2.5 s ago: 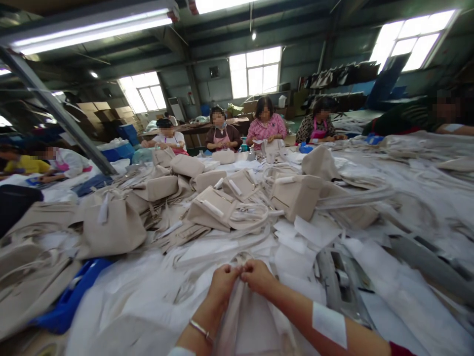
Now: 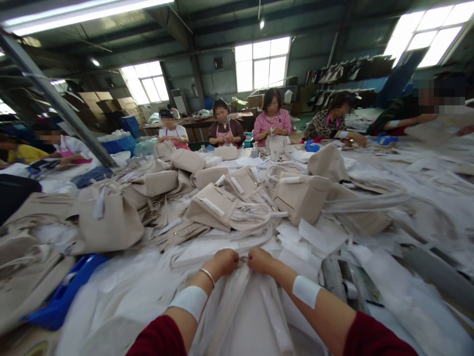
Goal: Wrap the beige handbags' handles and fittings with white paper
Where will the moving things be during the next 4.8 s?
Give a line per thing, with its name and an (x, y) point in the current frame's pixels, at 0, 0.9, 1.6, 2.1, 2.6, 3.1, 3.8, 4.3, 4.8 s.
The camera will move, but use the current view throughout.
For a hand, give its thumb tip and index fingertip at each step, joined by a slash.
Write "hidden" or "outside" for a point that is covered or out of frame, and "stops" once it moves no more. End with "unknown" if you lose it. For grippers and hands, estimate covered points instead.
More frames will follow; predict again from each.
beige handbag with white-wrapped handles and strap: (250, 318) (255, 347) outside outside outside outside outside outside outside
left hand: (239, 267)/(237, 264) (221, 325)/(212, 320) outside (210, 302)/(211, 302) (241, 354)/(245, 355) (243, 342)/(247, 347) (233, 345)/(235, 352) outside outside
right hand: (247, 264)/(251, 264) (250, 267)/(252, 276) (239, 320)/(244, 328) (238, 332)/(241, 329) (231, 301)/(231, 294) (232, 297)/(236, 298) (228, 315)/(235, 313) (213, 336)/(211, 328) (222, 310)/(223, 303)

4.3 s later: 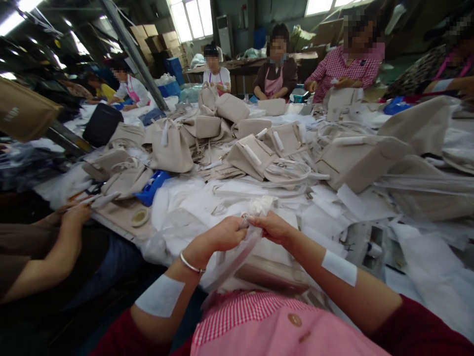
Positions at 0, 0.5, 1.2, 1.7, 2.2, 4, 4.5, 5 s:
beige handbag with white-wrapped handles and strap: (268, 259) (265, 254) (277, 262) (277, 255) (271, 254) (214, 322) (263, 251) (273, 257)
left hand: (247, 236)/(249, 239) (181, 295)/(186, 288) (255, 258)/(253, 268) (262, 241)/(261, 249) unknown
right hand: (249, 221)/(246, 220) (257, 211)/(256, 211) (254, 219)/(255, 219) (254, 222)/(256, 224) (249, 234)/(240, 234) unknown

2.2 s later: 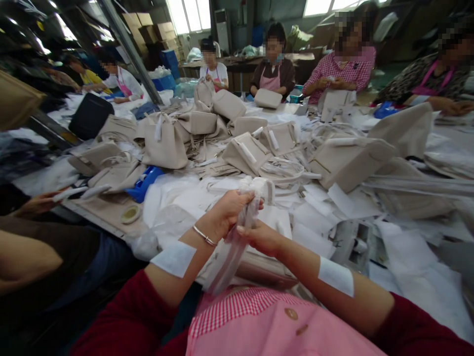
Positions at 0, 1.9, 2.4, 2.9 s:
beige handbag with white-wrapped handles and strap: (263, 249) (203, 312) (256, 247) (265, 252)

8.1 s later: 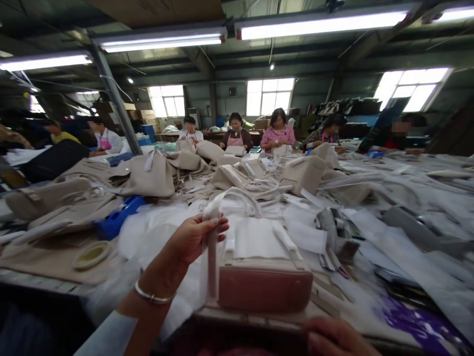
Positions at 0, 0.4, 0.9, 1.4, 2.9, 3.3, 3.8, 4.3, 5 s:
beige handbag with white-wrapped handles and strap: (261, 262) (266, 277) (269, 259) (274, 260) (264, 257) (263, 258) (265, 254) stops
left hand: (221, 220)/(222, 216) (248, 218)/(251, 217) (254, 236)/(248, 239) (269, 240)/(271, 247) (264, 261)/(264, 274) (264, 251)/(258, 260) (266, 273)/(275, 274) (267, 257)/(269, 259) (264, 251)/(262, 258)
right hand: (303, 322)/(299, 319) (250, 287)/(246, 296) (252, 286)/(253, 303) (275, 246)/(268, 258) (264, 250)/(265, 260) (265, 264)/(260, 271) (267, 258)/(266, 266) (270, 257)/(273, 271) (267, 259)/(269, 268)

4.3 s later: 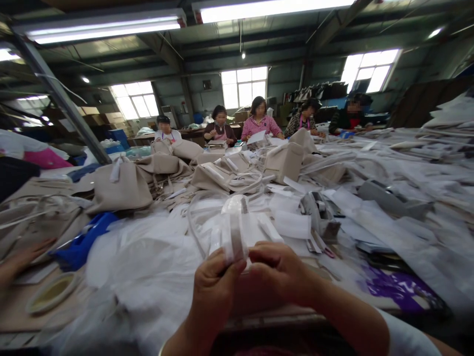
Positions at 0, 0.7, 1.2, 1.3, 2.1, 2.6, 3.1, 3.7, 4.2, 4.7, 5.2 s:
beige handbag with white-wrapped handles and strap: (248, 262) (249, 264) (250, 264) (250, 264) (253, 260) (255, 250) (252, 248) (262, 248) (257, 259) (259, 273) (256, 279)
left hand: (248, 265)/(251, 266) (245, 258)/(243, 266) (247, 248)/(244, 266) (248, 239)/(245, 255) (247, 215)/(239, 230) (256, 223)/(245, 232) (249, 208)/(243, 217) (258, 222)/(260, 231) (247, 245)/(250, 250) (265, 252)/(267, 257) (272, 277)/(274, 284)
right hand: (250, 266)/(256, 279) (248, 267)/(253, 275) (243, 256)/(252, 264) (246, 251)/(249, 258) (247, 229)/(257, 241) (249, 211)/(255, 216) (258, 214)/(258, 219) (260, 210)/(252, 212) (283, 200)/(276, 201) (279, 241)/(283, 261) (272, 261)/(270, 269)

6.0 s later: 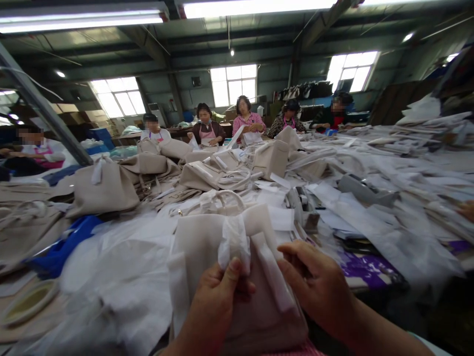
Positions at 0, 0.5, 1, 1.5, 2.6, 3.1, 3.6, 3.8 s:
beige handbag with white-wrapped handles and strap: (233, 277) (231, 280) (207, 239) (204, 245) (208, 257) stops
left hand: (241, 259)/(248, 272) (242, 259)/(246, 275) (225, 246)/(231, 238) (227, 256)/(239, 256) (242, 285)/(239, 273) (234, 287)/(239, 272) (237, 292)/(234, 281) (237, 290)/(235, 284)
right hand: (278, 269)/(274, 260) (273, 304)/(271, 305) (241, 283)/(243, 283) (236, 264)/(238, 274) (237, 265)/(245, 272) (234, 265)/(240, 270) (234, 262)/(239, 271) (237, 265)/(247, 275)

